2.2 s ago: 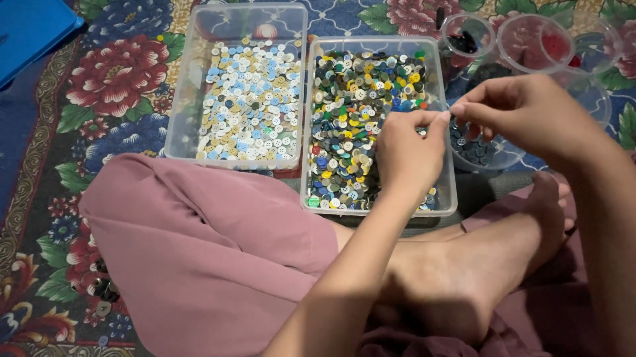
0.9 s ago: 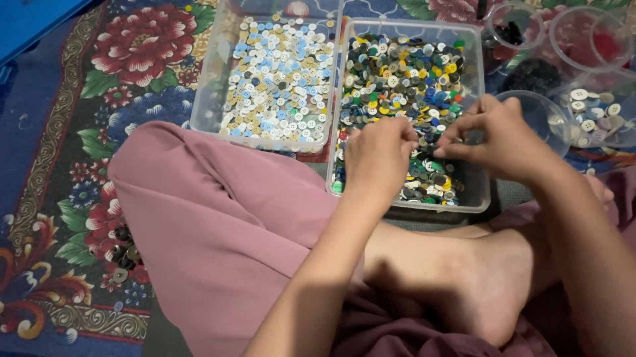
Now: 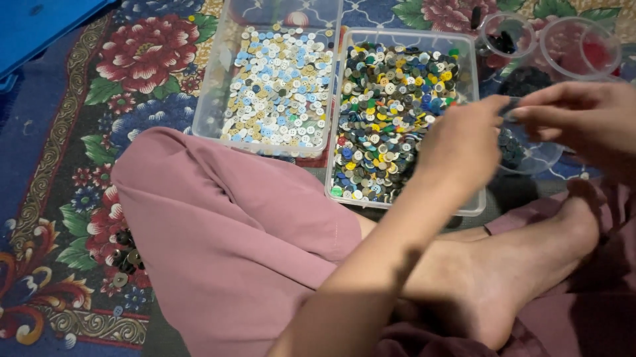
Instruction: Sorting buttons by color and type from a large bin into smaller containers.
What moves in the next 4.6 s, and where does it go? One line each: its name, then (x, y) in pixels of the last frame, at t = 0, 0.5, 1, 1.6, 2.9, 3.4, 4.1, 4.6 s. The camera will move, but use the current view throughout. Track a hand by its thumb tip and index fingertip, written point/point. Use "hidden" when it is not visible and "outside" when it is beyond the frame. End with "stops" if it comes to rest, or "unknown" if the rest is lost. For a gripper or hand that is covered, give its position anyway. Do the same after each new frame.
small gray button: hidden hidden hidden hidden hidden (450, 118) (529, 95) (610, 49)
left hand: (490, 131)/(504, 103) (403, 151)/(415, 145) (388, 145)/(396, 145) (422, 136)/(419, 132) (400, 123)/(386, 128) (414, 135)/(411, 134) (450, 113)/(443, 119) (529, 71)/(531, 57)
right hand: (527, 116)/(523, 112) (477, 144)/(474, 133) (439, 148)/(439, 134) (482, 103)/(484, 103) (448, 150)/(448, 143) (453, 122)/(459, 117) (542, 87)/(532, 89) (628, 54)/(618, 39)

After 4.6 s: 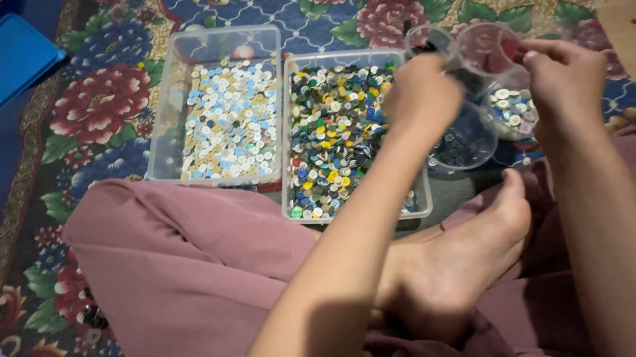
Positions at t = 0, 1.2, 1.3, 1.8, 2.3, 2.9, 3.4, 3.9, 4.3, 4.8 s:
left hand: (445, 85)/(447, 71) (294, 142)/(304, 144) (294, 141)/(304, 144) (293, 141)/(302, 146) (290, 143)/(296, 142) (309, 157)/(307, 159) (308, 156)/(306, 149) (324, 167)/(299, 165) (316, 154)/(314, 133) (302, 158)/(312, 148)
right hand: (532, 58)/(523, 45) (386, 161)/(383, 144) (378, 164)/(376, 145) (329, 192)/(312, 186) (352, 153)/(346, 142) (359, 137)/(356, 139) (472, 65)/(464, 83) (386, 189)/(402, 202) (388, 123)/(383, 127) (388, 155)/(384, 138)

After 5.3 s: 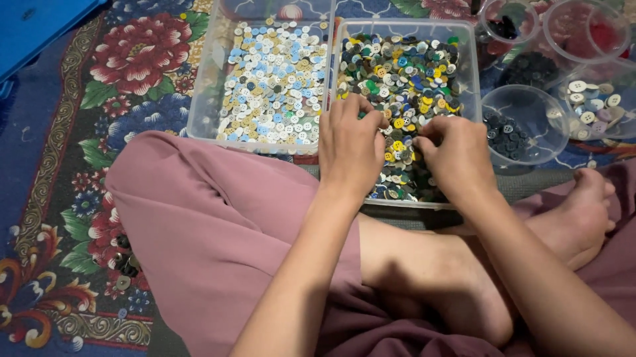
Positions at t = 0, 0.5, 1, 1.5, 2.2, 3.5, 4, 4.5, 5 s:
dark round button: hidden hidden hidden (450, 165) (467, 130) hidden hidden hidden hidden
left hand: (373, 130)/(382, 131) (414, 133)/(421, 130) (416, 116)/(414, 112) (339, 95)/(337, 86) (393, 111)/(394, 106) (342, 126)/(344, 118) (347, 121)/(342, 101) (352, 108)/(346, 113) (332, 94)/(331, 107)
right hand: (422, 143)/(421, 136) (549, 102)/(554, 96) (493, 120)/(492, 108) (455, 166)/(459, 154) (475, 130)/(473, 128) (446, 143)/(452, 143) (430, 126)/(420, 115) (398, 141)/(393, 131) (367, 138)/(363, 133)

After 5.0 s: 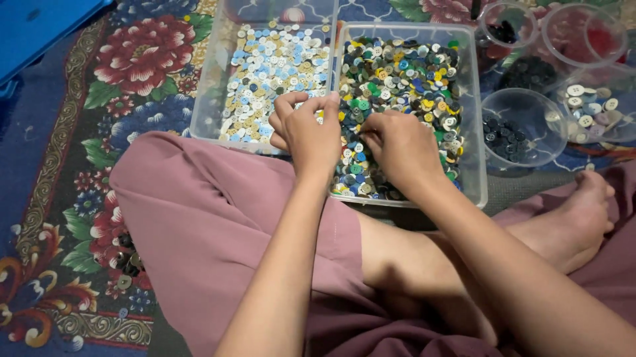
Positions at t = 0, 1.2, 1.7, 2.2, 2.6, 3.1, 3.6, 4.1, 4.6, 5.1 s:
left hand: (335, 95)/(334, 108) (342, 119)/(342, 118) (341, 105)/(340, 102) (505, 145)/(503, 132) (355, 145)/(347, 134) (336, 137)/(338, 131) (388, 119)/(388, 113) (354, 124)/(365, 97) (350, 122)/(365, 105) (352, 121)/(366, 110)
right hand: (370, 139)/(366, 134) (365, 142)/(355, 131) (408, 110)/(408, 108) (547, 113)/(557, 94) (452, 122)/(455, 112) (442, 127)/(442, 116) (406, 123)/(397, 128) (613, 22)/(606, 14) (420, 107)/(414, 90) (454, 95)/(445, 88)

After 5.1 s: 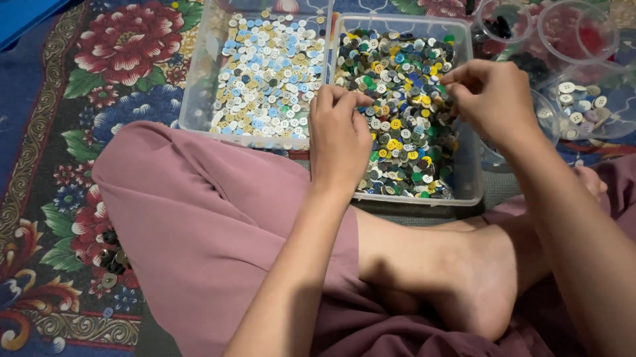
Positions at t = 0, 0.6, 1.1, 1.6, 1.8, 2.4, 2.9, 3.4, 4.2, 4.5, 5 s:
small gray button: hidden hidden hidden hidden hidden hidden hidden hidden hidden (409, 158) (422, 118)
left hand: (353, 117)/(368, 105) (353, 117)/(371, 113) (357, 120)/(370, 114) (356, 118)/(370, 113) (358, 118)/(370, 114) (356, 121)/(370, 117) (367, 132)/(382, 123) (372, 147)/(381, 140) (398, 159)/(398, 150) (400, 158)/(399, 155) (420, 123)/(412, 126)
right hand: (454, 91)/(445, 85) (428, 114)/(420, 108) (492, 83)/(496, 73) (557, 105)/(558, 101) (556, 106)/(559, 99) (507, 138)/(504, 133) (579, 6)/outside (422, 142)/(422, 134) (427, 167)/(421, 154) (421, 160)/(419, 159) (431, 125)/(426, 117)

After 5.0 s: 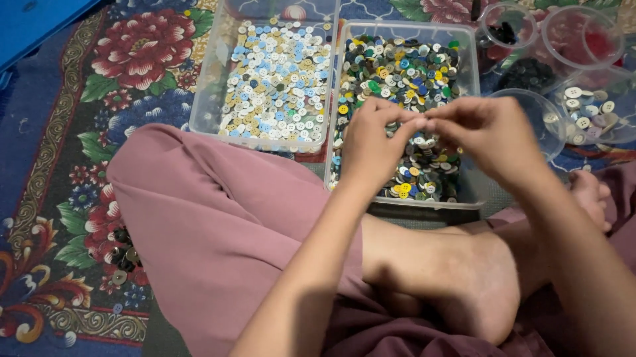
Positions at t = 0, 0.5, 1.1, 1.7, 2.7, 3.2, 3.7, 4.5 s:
left hand: (421, 124)/(413, 126) (405, 165)/(409, 163) (392, 136)/(397, 129) (397, 138)/(396, 117) (399, 148)/(399, 139) (406, 137)/(395, 139) (402, 135)/(396, 136) (407, 135)/(403, 136)
right hand: (432, 126)/(426, 118) (568, 37)/(564, 16) (432, 142)/(421, 131) (422, 142)/(415, 130) (570, 34)/(579, 17) (434, 184)/(427, 169) (434, 170)/(425, 155) (438, 147)/(443, 145)

